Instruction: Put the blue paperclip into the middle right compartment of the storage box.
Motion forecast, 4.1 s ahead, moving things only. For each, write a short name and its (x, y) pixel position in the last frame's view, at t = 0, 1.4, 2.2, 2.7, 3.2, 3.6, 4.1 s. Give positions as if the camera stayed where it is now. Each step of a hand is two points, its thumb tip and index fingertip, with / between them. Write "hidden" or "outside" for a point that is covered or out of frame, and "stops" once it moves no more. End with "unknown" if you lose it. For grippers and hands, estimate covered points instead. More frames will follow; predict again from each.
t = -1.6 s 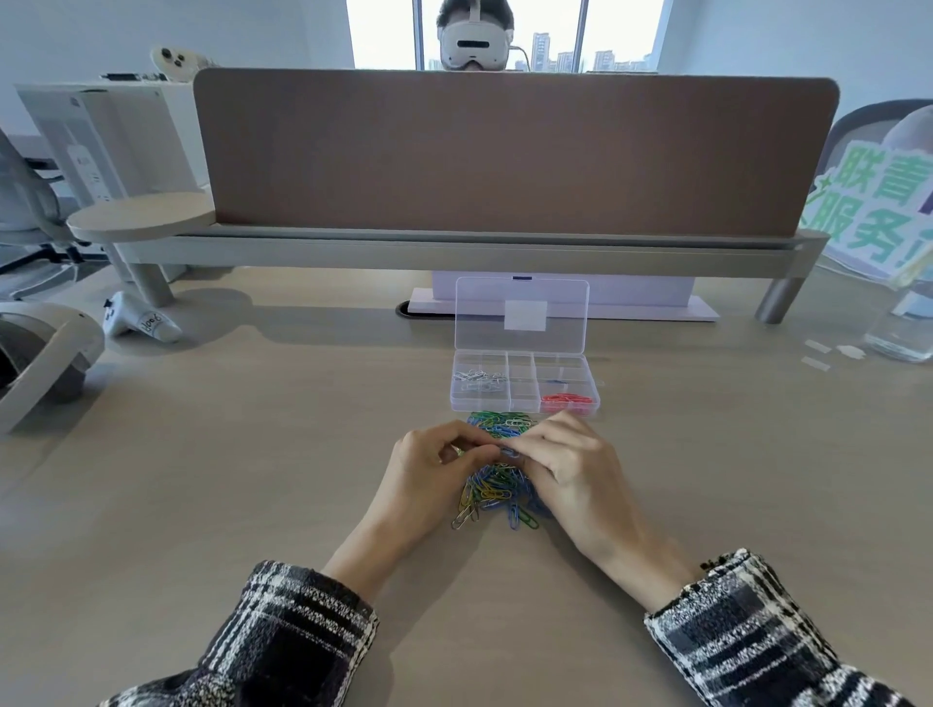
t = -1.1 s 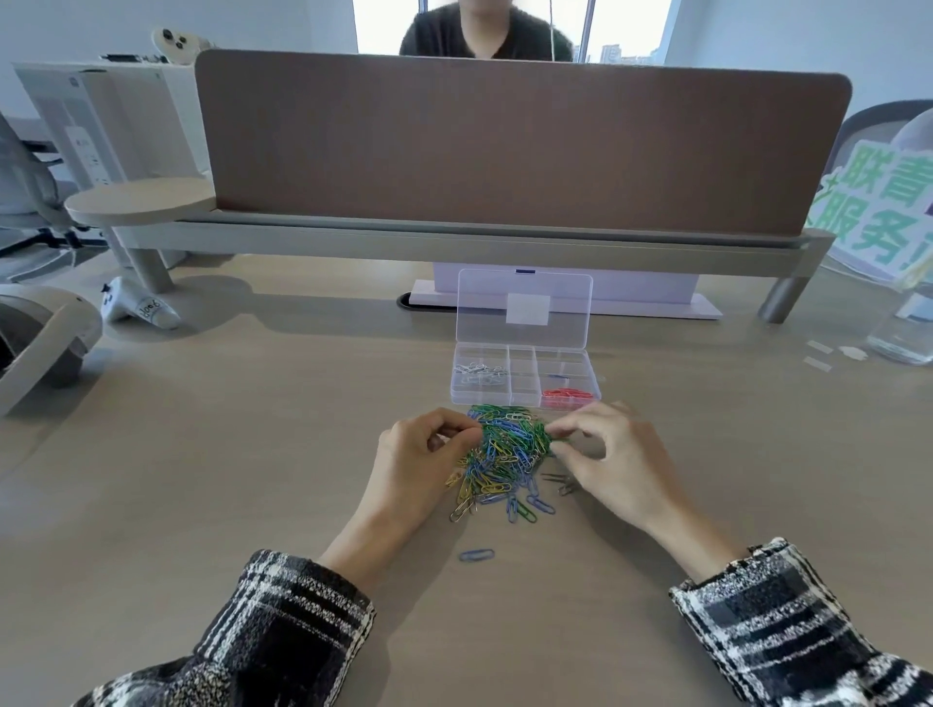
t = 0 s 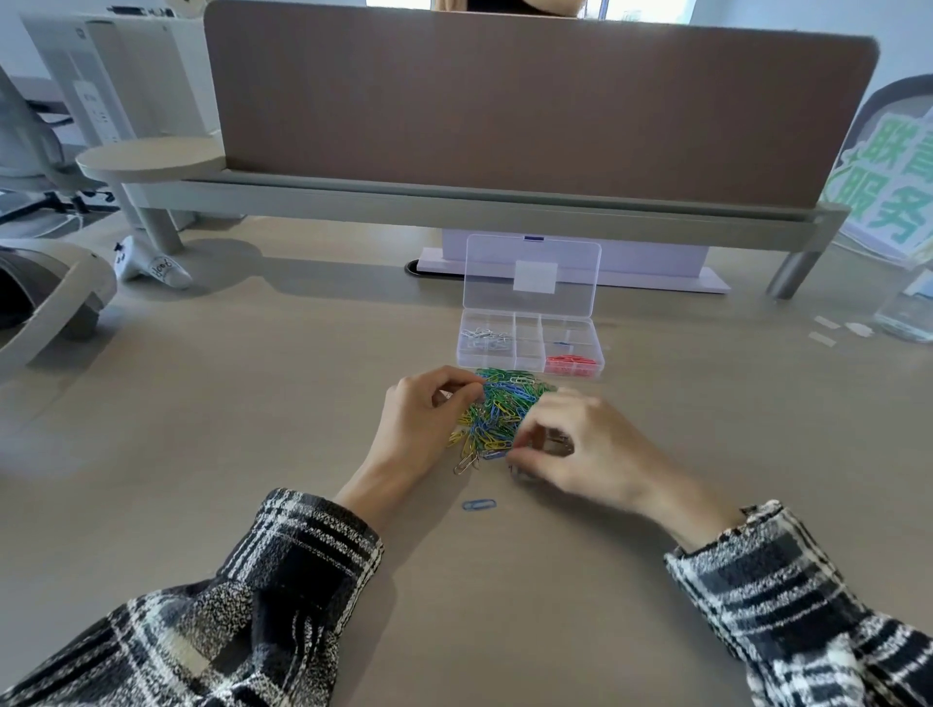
blue paperclip: (478, 504) (498, 452) (498, 442) (512, 392) (510, 400) (544, 329) hidden
left hand: (478, 387)/(487, 385) (476, 387)/(486, 385) (474, 386)/(485, 386) (495, 400)/(501, 395) (498, 403)/(505, 397) (539, 317)/(541, 322) (573, 319)/(572, 318)
right hand: (503, 456)/(517, 449) (510, 455)/(520, 461) (505, 449)/(498, 436) (524, 399)/(512, 396) (508, 408)/(515, 404) (572, 407)/(578, 412) (583, 403)/(587, 409)

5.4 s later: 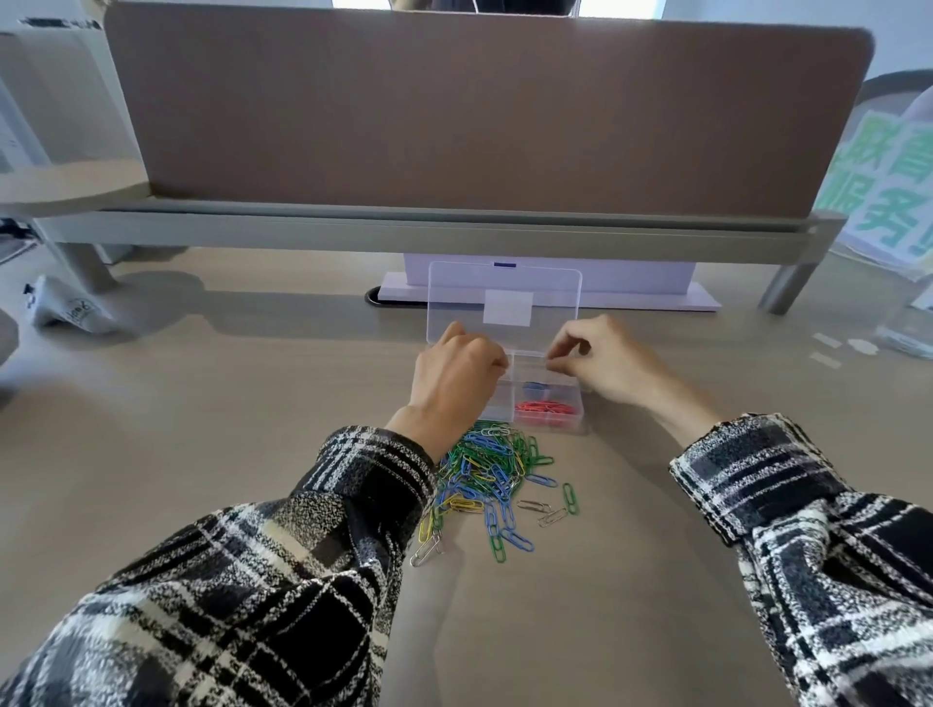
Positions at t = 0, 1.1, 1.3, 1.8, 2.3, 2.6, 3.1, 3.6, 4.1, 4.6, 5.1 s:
blue paperclip: hidden hidden hidden hidden hidden hidden hidden (485, 440) (492, 413) (499, 417) (558, 376)
left hand: (499, 354)/(503, 357) (423, 434)/(427, 424) (424, 432)/(431, 428) (429, 437)/(434, 430) (427, 419)/(428, 419) (437, 416)/(442, 416) (438, 422)/(441, 419) (421, 423)/(420, 427) (432, 424)/(433, 421) (435, 420)/(428, 423) (433, 424)/(401, 427)
right hand: (542, 367)/(547, 365) (495, 441)/(499, 441) (488, 434)/(480, 431) (483, 439)/(478, 444) (502, 428)/(487, 425) (508, 424)/(492, 414) (505, 435)/(503, 437) (492, 436)/(484, 436) (502, 403)/(492, 406) (508, 420)/(494, 415) (563, 379)/(553, 364)

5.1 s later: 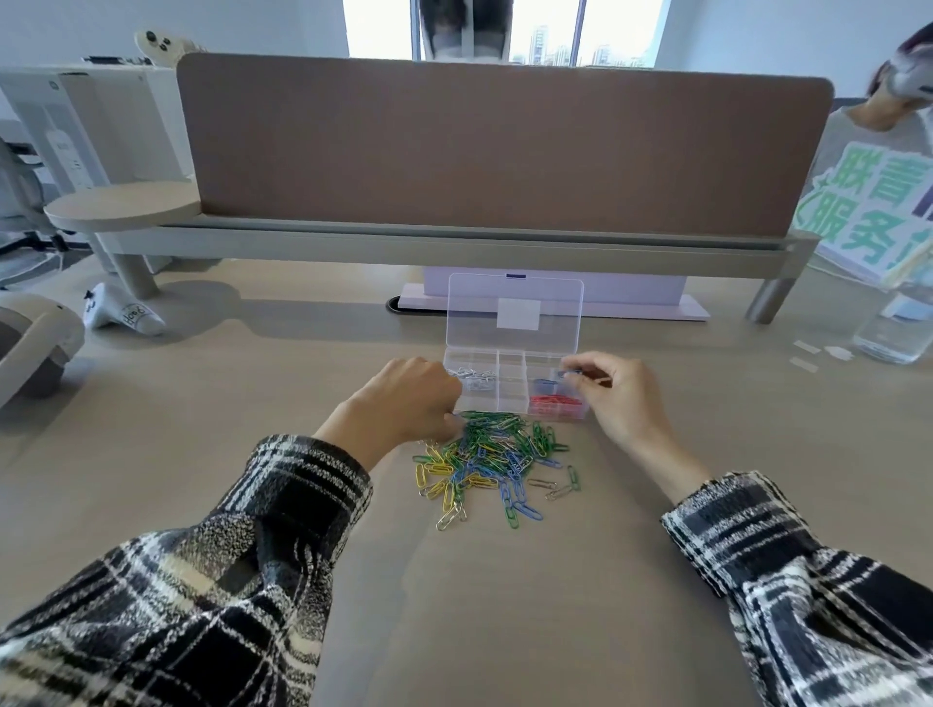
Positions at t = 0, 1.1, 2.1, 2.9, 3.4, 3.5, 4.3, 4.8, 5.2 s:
blue paperclip: hidden hidden hidden hidden (490, 415) (490, 415) (491, 414) (506, 404) (507, 403)
left hand: (452, 414)/(425, 416) (501, 370)/(516, 369) (460, 410)/(460, 417) (470, 409)/(477, 414) (465, 399)/(470, 398) (471, 403)/(479, 399) (472, 410)/(479, 407) (484, 416)/(476, 413) (477, 418)/(480, 417)
right hand: (567, 375)/(558, 362) (541, 403)/(536, 400) (500, 414)/(494, 412) (502, 423)/(493, 420) (504, 422)/(495, 416) (505, 424)/(495, 419) (514, 414)/(505, 417) (513, 399)/(501, 401) (513, 397)/(501, 399)

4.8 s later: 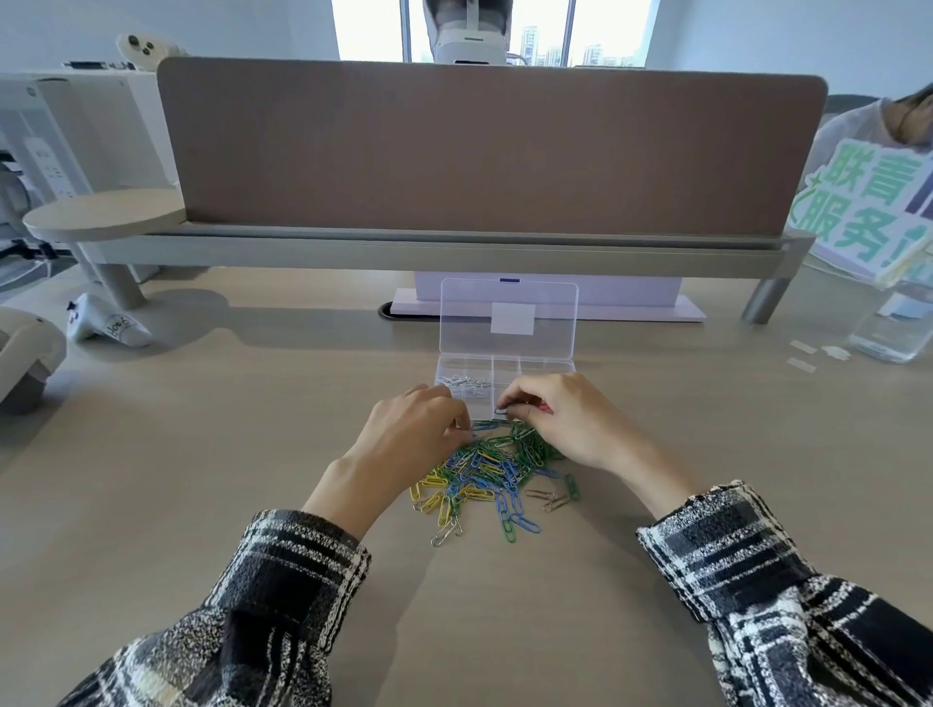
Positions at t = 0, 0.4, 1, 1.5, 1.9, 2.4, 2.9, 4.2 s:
blue paperclip: (501, 413) (502, 411) (503, 412) (494, 418) (498, 415) (547, 374) hidden hidden
left hand: (479, 425)/(471, 422) (472, 428)/(475, 426) (469, 413)/(458, 419) (484, 412)/(479, 418) (488, 413)/(494, 418) (461, 399)/(471, 408) (463, 452)/(454, 449) (442, 425)/(438, 429)
right hand: (508, 408)/(496, 410) (508, 406)/(496, 408) (509, 409)/(496, 408) (503, 414)/(489, 409) (506, 409)/(497, 410) (563, 371)/(560, 374) (500, 407)/(494, 403) (503, 411)/(507, 415)

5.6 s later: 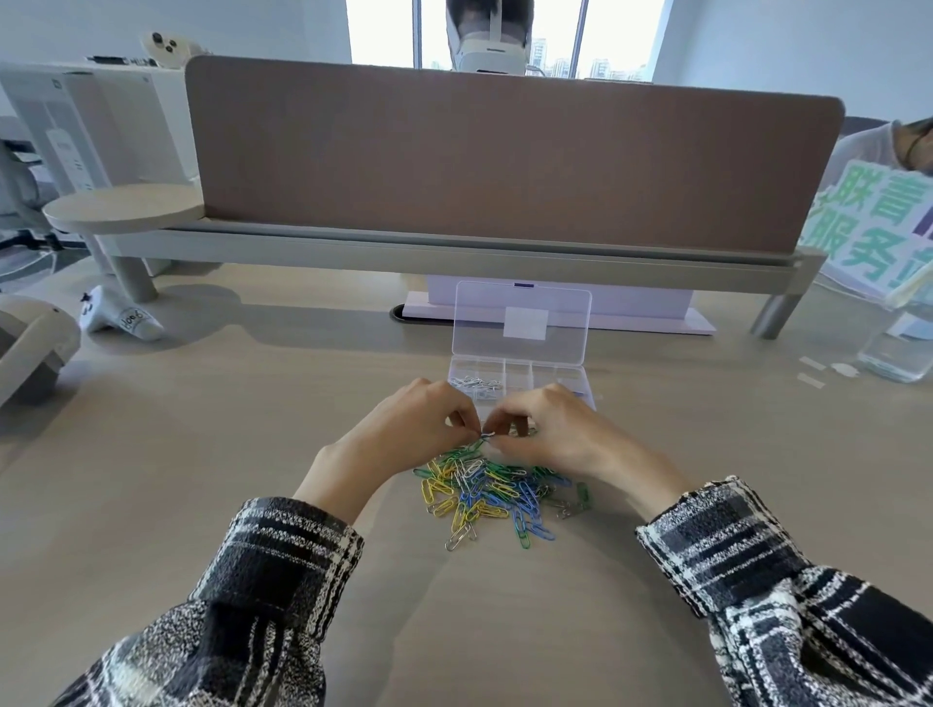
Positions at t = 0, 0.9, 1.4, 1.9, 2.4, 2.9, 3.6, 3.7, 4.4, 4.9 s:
blue paperclip: hidden (521, 495) (537, 468) (566, 438) (566, 437) (566, 438) (576, 394) (572, 389) hidden hidden
blue paperclip: hidden hidden hidden hidden hidden hidden (536, 424) (549, 405) hidden hidden
left hand: (474, 430)/(481, 434) (476, 475)/(478, 461) (484, 473)/(485, 464) (490, 470)/(495, 471) (517, 495)/(524, 496) (526, 505)/(526, 497) (526, 428)/(527, 430) (534, 405)/(534, 405) (529, 391)/(536, 386) (519, 491)/(521, 483)
right hand: (491, 444)/(485, 435) (539, 497)/(535, 499) (547, 474)/(544, 475) (572, 445)/(569, 440) (572, 444)/(572, 439) (575, 445)/(574, 440) (590, 401)/(584, 392) (591, 392)/(581, 383) (582, 416)/(575, 412) (545, 510)/(545, 501)

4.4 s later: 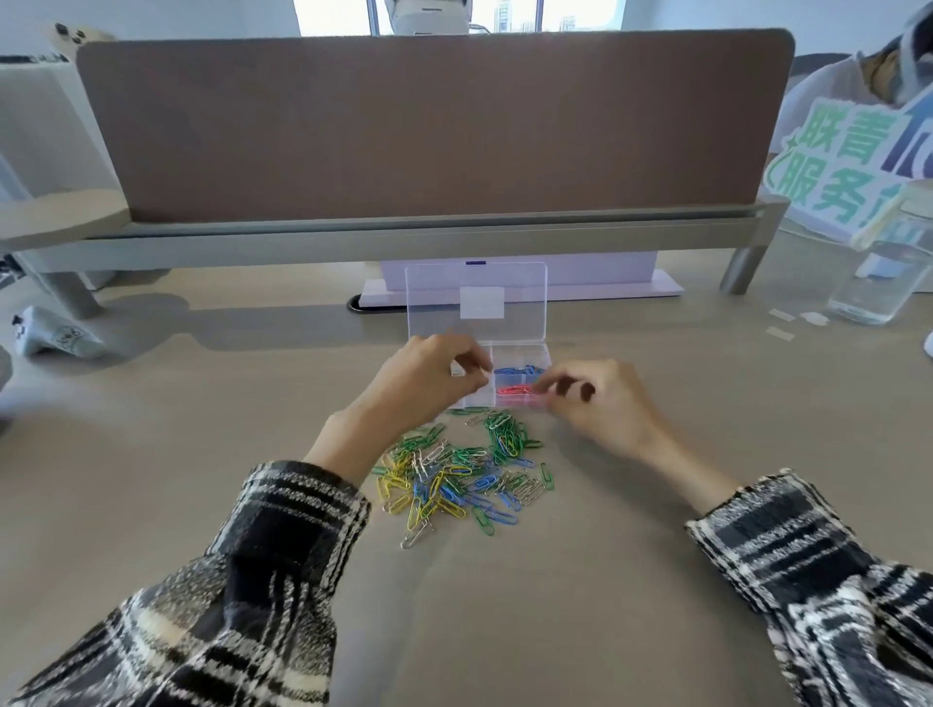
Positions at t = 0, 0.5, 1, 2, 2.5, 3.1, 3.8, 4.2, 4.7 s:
blue paperclip: hidden hidden hidden hidden (502, 503) (498, 503) (497, 501) (500, 507) (532, 356)
blue paperclip: hidden hidden hidden hidden hidden hidden (469, 467) (469, 465) (473, 391)
left hand: (483, 375)/(489, 369) (475, 480)/(478, 471) (475, 468)/(481, 468) (477, 494)/(479, 490) (468, 484)/(472, 479) (462, 470)/(466, 468) (461, 463)/(463, 461) (460, 459)/(461, 458) (463, 394)/(467, 391)
right hand: (539, 395)/(531, 391) (502, 497)/(503, 487) (494, 510)/(494, 489) (507, 503)/(507, 494) (502, 509)/(510, 491) (507, 497)/(522, 498) (507, 501)/(516, 496) (512, 515)/(515, 503) (543, 360)/(532, 348)

